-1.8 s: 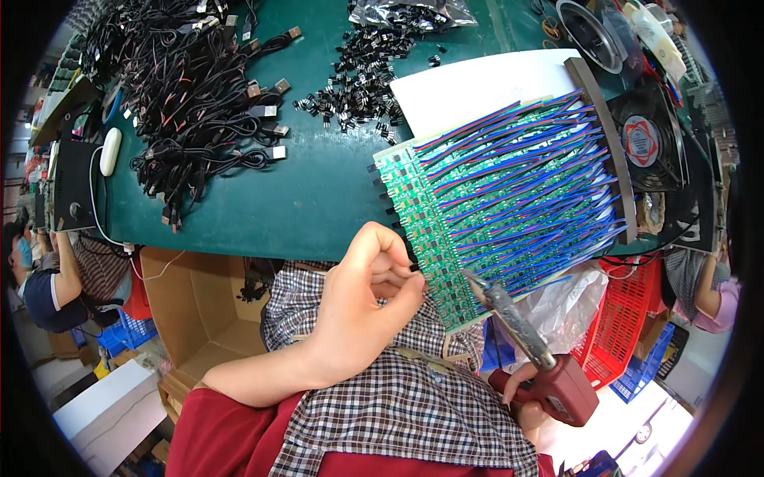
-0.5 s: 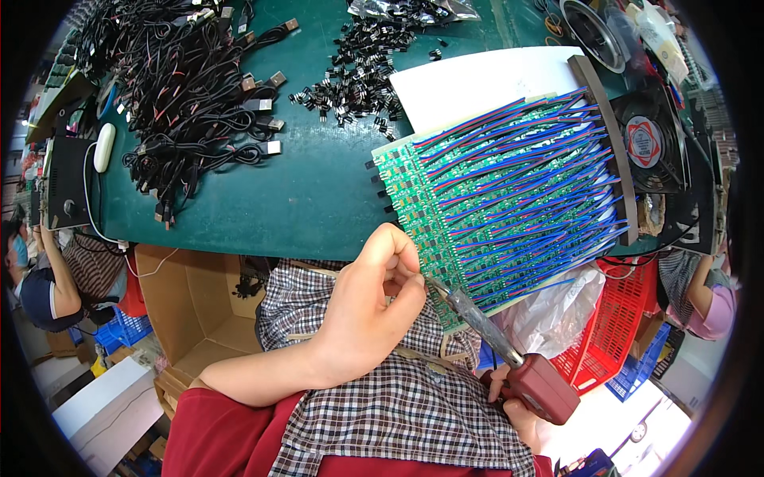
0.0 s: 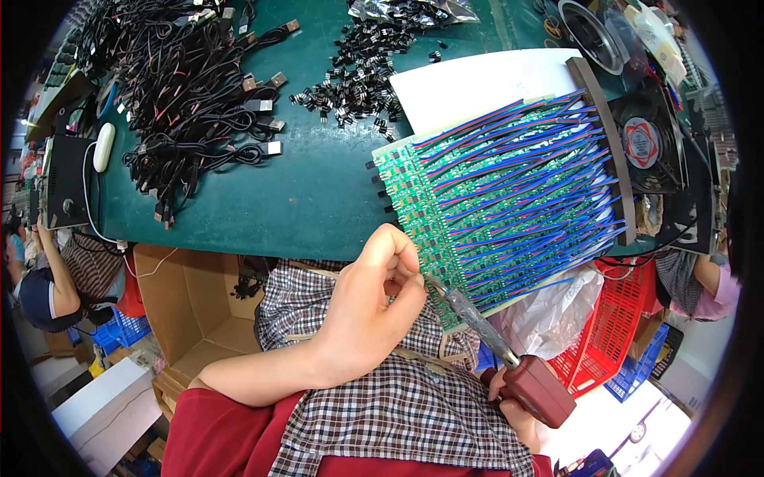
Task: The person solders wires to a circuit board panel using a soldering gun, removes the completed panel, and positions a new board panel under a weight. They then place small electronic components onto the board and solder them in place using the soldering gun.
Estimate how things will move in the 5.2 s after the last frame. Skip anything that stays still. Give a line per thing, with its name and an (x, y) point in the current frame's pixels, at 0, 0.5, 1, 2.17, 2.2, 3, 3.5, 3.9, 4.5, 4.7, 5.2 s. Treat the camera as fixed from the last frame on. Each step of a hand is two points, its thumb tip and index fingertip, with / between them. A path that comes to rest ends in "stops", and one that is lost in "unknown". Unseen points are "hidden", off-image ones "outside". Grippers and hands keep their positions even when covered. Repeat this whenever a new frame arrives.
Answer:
red soldering gun: (522, 372) (541, 378) (549, 360) (539, 374) (539, 375) (530, 372) (529, 372) (519, 376) (520, 376) (525, 379) (557, 362)
small black electronic component: hidden hidden (325, 114) (423, 287) (423, 286) (425, 287) (426, 288) (427, 286) (426, 285) (427, 286) hidden
left hand: (421, 281)/(411, 269) (422, 283)/(413, 268) (318, 124)/(310, 116) (420, 297)/(410, 282) (420, 295)/(408, 279) (420, 296)/(412, 269) (420, 296)/(412, 272) (418, 295)/(411, 270) (422, 291)/(415, 269) (422, 292)/(414, 269) (360, 179)/(349, 156)
right hand: (483, 407)/(507, 367) (503, 407)/(503, 392) (514, 392)/(514, 366) (507, 413)/(510, 376) (507, 412)/(508, 376) (498, 401)/(500, 391) (490, 402)/(497, 387) (485, 415)/(512, 375) (484, 417)/(512, 375) (485, 416)/(508, 377) (525, 393)/(533, 354)

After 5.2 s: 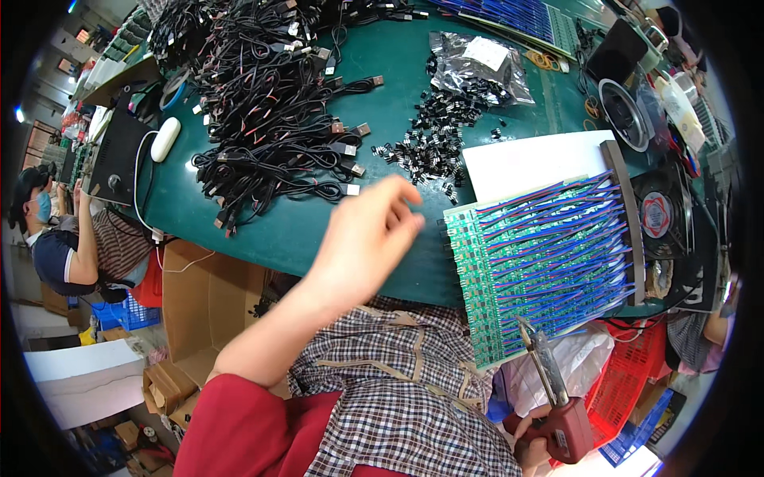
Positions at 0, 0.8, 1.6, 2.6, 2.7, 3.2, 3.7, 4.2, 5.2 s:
red soldering gun: (562, 409) (556, 411) (545, 424) (525, 425) (525, 426) (544, 422) (549, 415) stops
small black electronic component: hidden (418, 176) (466, 341) (466, 338) (466, 338) hidden hidden hidden (464, 339)
small black electronic component: hidden hidden hidden hidden hidden hidden (425, 173) (411, 172) (466, 349)
left hand: (424, 230)/(417, 209) (408, 183)/(409, 173) (460, 347)/(452, 326) (459, 342)/(451, 321) (459, 342)/(451, 321) (453, 320)/(449, 303) (418, 178)/(415, 167) (406, 175)/(404, 172) (459, 355)/(456, 338)
right hand: (531, 434)/(541, 403) (538, 445)/(538, 414) (517, 454)/(511, 429) (494, 451)/(512, 427) (496, 453)/(511, 430) (509, 447)/(514, 438) (522, 444)/(515, 433) (531, 448)/(514, 436) (529, 449)/(512, 438)

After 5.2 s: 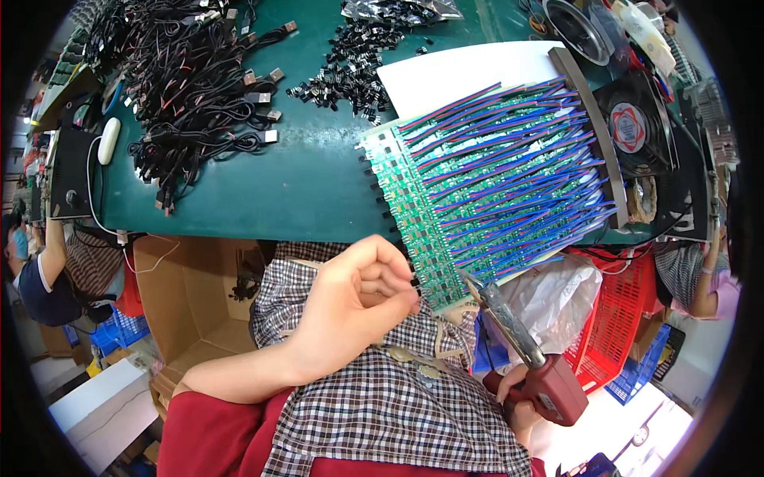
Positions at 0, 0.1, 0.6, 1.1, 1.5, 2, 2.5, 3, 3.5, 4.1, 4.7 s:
red soldering gun: (541, 367) (540, 369) (524, 374) (522, 374) (516, 375) (515, 375) (558, 388) (661, 298) (633, 323) (605, 314) (604, 314)
left hand: (412, 300)/(405, 281) (416, 297)/(402, 278) (418, 295)/(398, 271) (418, 296)/(398, 272) (416, 295)/(399, 270) (417, 294)/(398, 270) (411, 293)/(392, 267) (311, 207)/(305, 193) (356, 128)/(348, 113) (306, 135)/(305, 129) (289, 155)/(293, 141)
right hand: (521, 404)/(502, 389) (521, 404)/(502, 394) (492, 402)/(494, 399) (485, 402)/(495, 388) (487, 405)/(502, 380) (485, 416)/(506, 377) (524, 407)/(525, 382) (632, 309)/(644, 299) (598, 353)/(613, 336) (574, 341)/(588, 317) (563, 342)/(596, 317)

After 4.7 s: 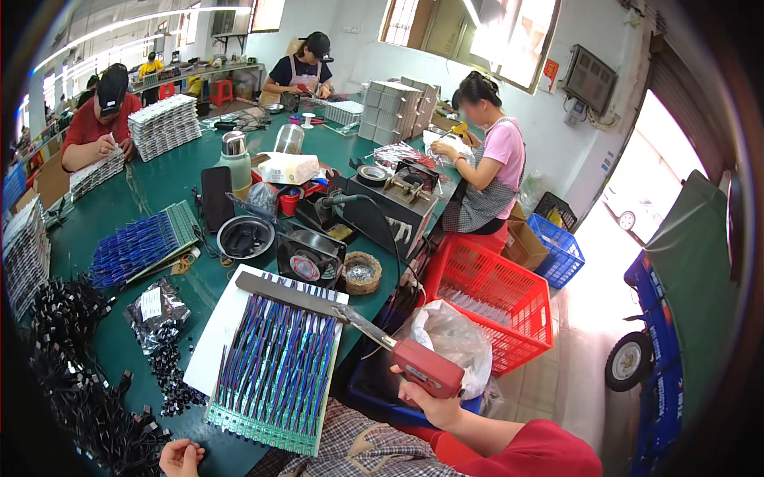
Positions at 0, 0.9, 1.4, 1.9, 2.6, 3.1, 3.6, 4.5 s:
red soldering gun: (402, 351) (456, 300) (442, 396) (437, 416) (432, 420) (447, 418) (446, 420) (410, 392)
small black electronic component: hidden hidden (331, 453) (332, 451) (332, 450) (332, 450) (332, 449) (340, 440)
left hand: (191, 447)/(186, 439) outside (313, 460)/(292, 465) (314, 457)/(288, 458) (315, 457)/(293, 457) (314, 456)/(291, 456) (313, 456)/(293, 455) (168, 462)/(157, 459)
right hand: (402, 388)/(403, 356) (450, 332)/(446, 319) (459, 423)/(441, 402) (447, 448)/(439, 438) (440, 448)/(448, 445) (451, 450)/(452, 442) (458, 452)/(446, 432) (427, 423)/(412, 412)

